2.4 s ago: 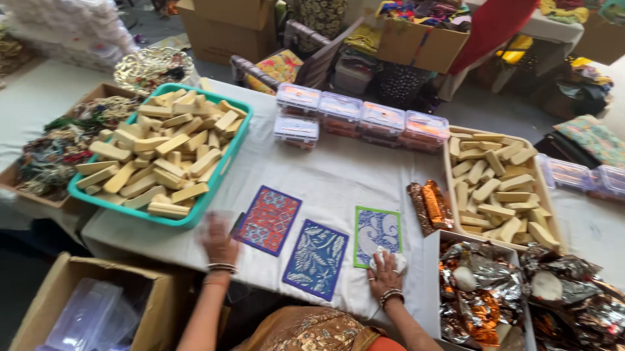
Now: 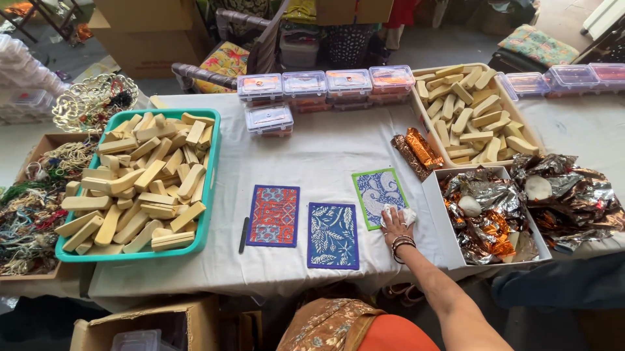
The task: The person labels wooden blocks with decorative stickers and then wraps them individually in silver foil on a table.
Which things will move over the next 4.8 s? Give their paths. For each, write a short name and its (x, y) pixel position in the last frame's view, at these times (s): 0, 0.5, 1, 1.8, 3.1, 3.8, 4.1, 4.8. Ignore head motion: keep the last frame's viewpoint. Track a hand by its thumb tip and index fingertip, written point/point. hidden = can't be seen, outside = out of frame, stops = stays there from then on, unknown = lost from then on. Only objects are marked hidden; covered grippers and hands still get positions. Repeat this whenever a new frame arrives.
clear plastic box with hinged lid: hidden hidden (83, 304) (369, 202) (374, 203) (373, 204) (367, 209) (369, 210)
white wiping cloth: (405, 216) (405, 217) (407, 214) (418, 212) (373, 207) (377, 203) (397, 184) (399, 190)
right hand: (381, 227)/(383, 210) (381, 226)/(383, 210) (384, 225)/(384, 208) (414, 210)/(415, 204) (354, 228)/(357, 205) (358, 218)/(361, 199) (373, 192)/(378, 176) (384, 199)/(389, 184)

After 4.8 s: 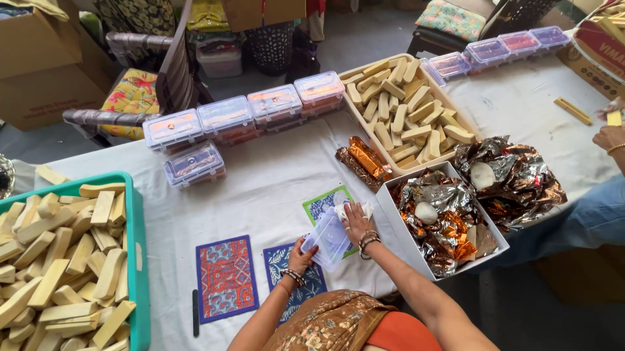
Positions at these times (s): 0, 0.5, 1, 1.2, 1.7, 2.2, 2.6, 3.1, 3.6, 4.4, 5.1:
clear plastic box with hinged lid: (328, 239) (322, 244) (328, 234) (326, 218) (339, 242) (331, 231) (325, 237) stops
white wiping cloth: (353, 210) (337, 212) (366, 226) (354, 247) (362, 217) (325, 225) (341, 211) (353, 211) (353, 219) (363, 219) (341, 209)
left hand: (318, 247)/(313, 237) (315, 245)/(311, 234) (314, 239)/(309, 231) (317, 234)/(307, 226) (313, 232)/(311, 221) (314, 237)/(309, 230) (315, 235)/(309, 226) (314, 233)/(310, 225) (309, 232)/(308, 227) (315, 236)/(309, 226) (314, 236)/(308, 226)
right hand: (341, 223)/(342, 205) (320, 228)/(317, 214) (366, 223)/(368, 221) (363, 227)/(356, 228) (352, 221)/(353, 218) (315, 240)/(310, 223) (329, 225)/(328, 207) (339, 225)/(337, 206) (337, 237)/(334, 217) (341, 234)/(343, 213) (325, 225)/(327, 205)

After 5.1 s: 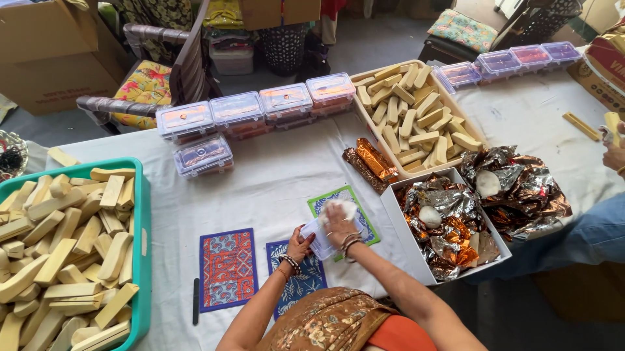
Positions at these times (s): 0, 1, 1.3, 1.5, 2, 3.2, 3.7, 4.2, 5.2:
clear plastic box with hinged lid: (325, 234) (323, 199) (326, 187) (330, 188) (324, 217) (332, 234) (327, 235) (327, 233) (318, 231)
white wiping cloth: (343, 209) (360, 231) (352, 217) (353, 219) (359, 237) (335, 272) (335, 251) (338, 247) (373, 216)
left hand: (314, 234)/(309, 224) (298, 209)/(298, 204) (298, 198)/(298, 190) (305, 202)/(298, 189) (305, 225)/(297, 209) (324, 265)/(311, 225) (312, 240)/(307, 222) (302, 221)/(303, 221) (298, 229)/(270, 208)
right hand: (326, 224)/(329, 204) (369, 218)/(365, 218) (366, 200)/(357, 194) (360, 197)/(353, 191) (353, 219)/(352, 218) (329, 253)/(328, 258) (334, 240)/(331, 240) (332, 247)/(335, 242) (378, 225)/(374, 222)

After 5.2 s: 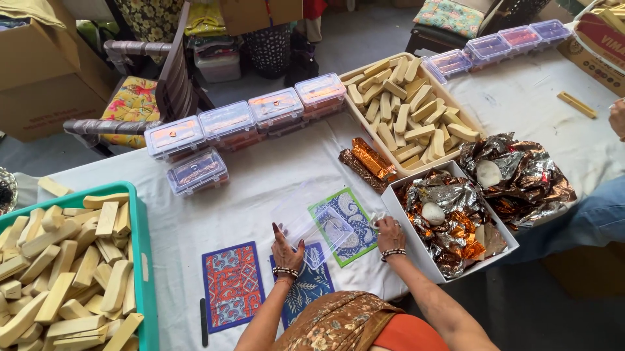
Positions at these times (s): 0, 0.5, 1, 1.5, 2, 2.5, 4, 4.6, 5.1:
white wiping cloth: (377, 219) (373, 208) (396, 190) hidden hidden hidden hidden hidden hidden
orange foil packet: (367, 159) (367, 159) (367, 159) (367, 159) (365, 153) (356, 166) (360, 205) (320, 233) (319, 254)
right hand: (383, 228)/(378, 225) (379, 225)/(374, 216) (394, 194)/(404, 193) (384, 180)/(395, 184) (366, 170)/(374, 157) (363, 182)/(369, 167) (366, 218)/(371, 201) (333, 238)/(328, 223) (336, 251)/(323, 244)

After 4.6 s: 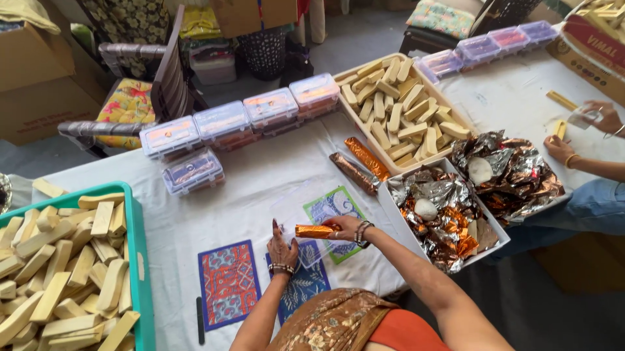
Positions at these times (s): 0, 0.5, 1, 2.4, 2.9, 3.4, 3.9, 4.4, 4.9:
orange foil packet: (315, 231) (314, 252) (325, 251) stops
brown foil packet: (353, 173) (353, 173) (348, 167) (329, 210) (314, 209) (308, 218) (318, 231) (320, 238) (319, 239)
left hand: (293, 239)/(273, 220) (294, 238)/(274, 219) (293, 235)/(275, 218) (325, 226)/(322, 207) (323, 220)/(316, 203) (316, 218)/(305, 212) (309, 235)/(302, 226) (306, 240)/(303, 237) (302, 244)/(302, 240)
right hand: (328, 235)/(323, 221) (331, 249)/(318, 241) (350, 181)/(354, 171) (349, 208)/(336, 206) (338, 217)/(332, 209) (326, 247)/(325, 219) (333, 218)/(328, 219) (329, 223)/(330, 215) (330, 225)/(332, 223)

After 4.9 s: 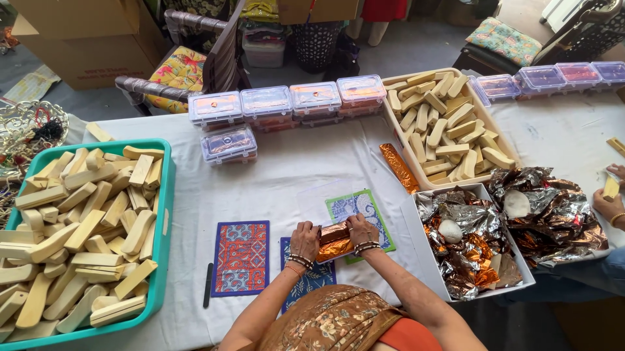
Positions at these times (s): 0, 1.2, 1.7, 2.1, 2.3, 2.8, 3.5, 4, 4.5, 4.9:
white wiping cloth: hidden hidden hidden hidden (421, 203) (402, 188) (354, 221) (351, 213) (334, 198) (347, 206)
left hand: (317, 234)/(317, 230) (324, 246)/(313, 226) (328, 239)/(307, 220) (328, 237)/(313, 219) (328, 236)/(313, 219) (329, 235)/(313, 218) (329, 237)/(315, 219) (326, 235)/(313, 218) (326, 233)/(310, 220) (324, 234)/(307, 221)
right hand: (347, 221)/(350, 221) (364, 220)/(366, 214) (356, 233)/(363, 223) (368, 229)/(373, 223) (416, 204)/(418, 201) (408, 194)/(410, 192) (349, 224)/(351, 208) (346, 229)/(344, 213) (338, 207)/(335, 196) (346, 222)/(342, 205)

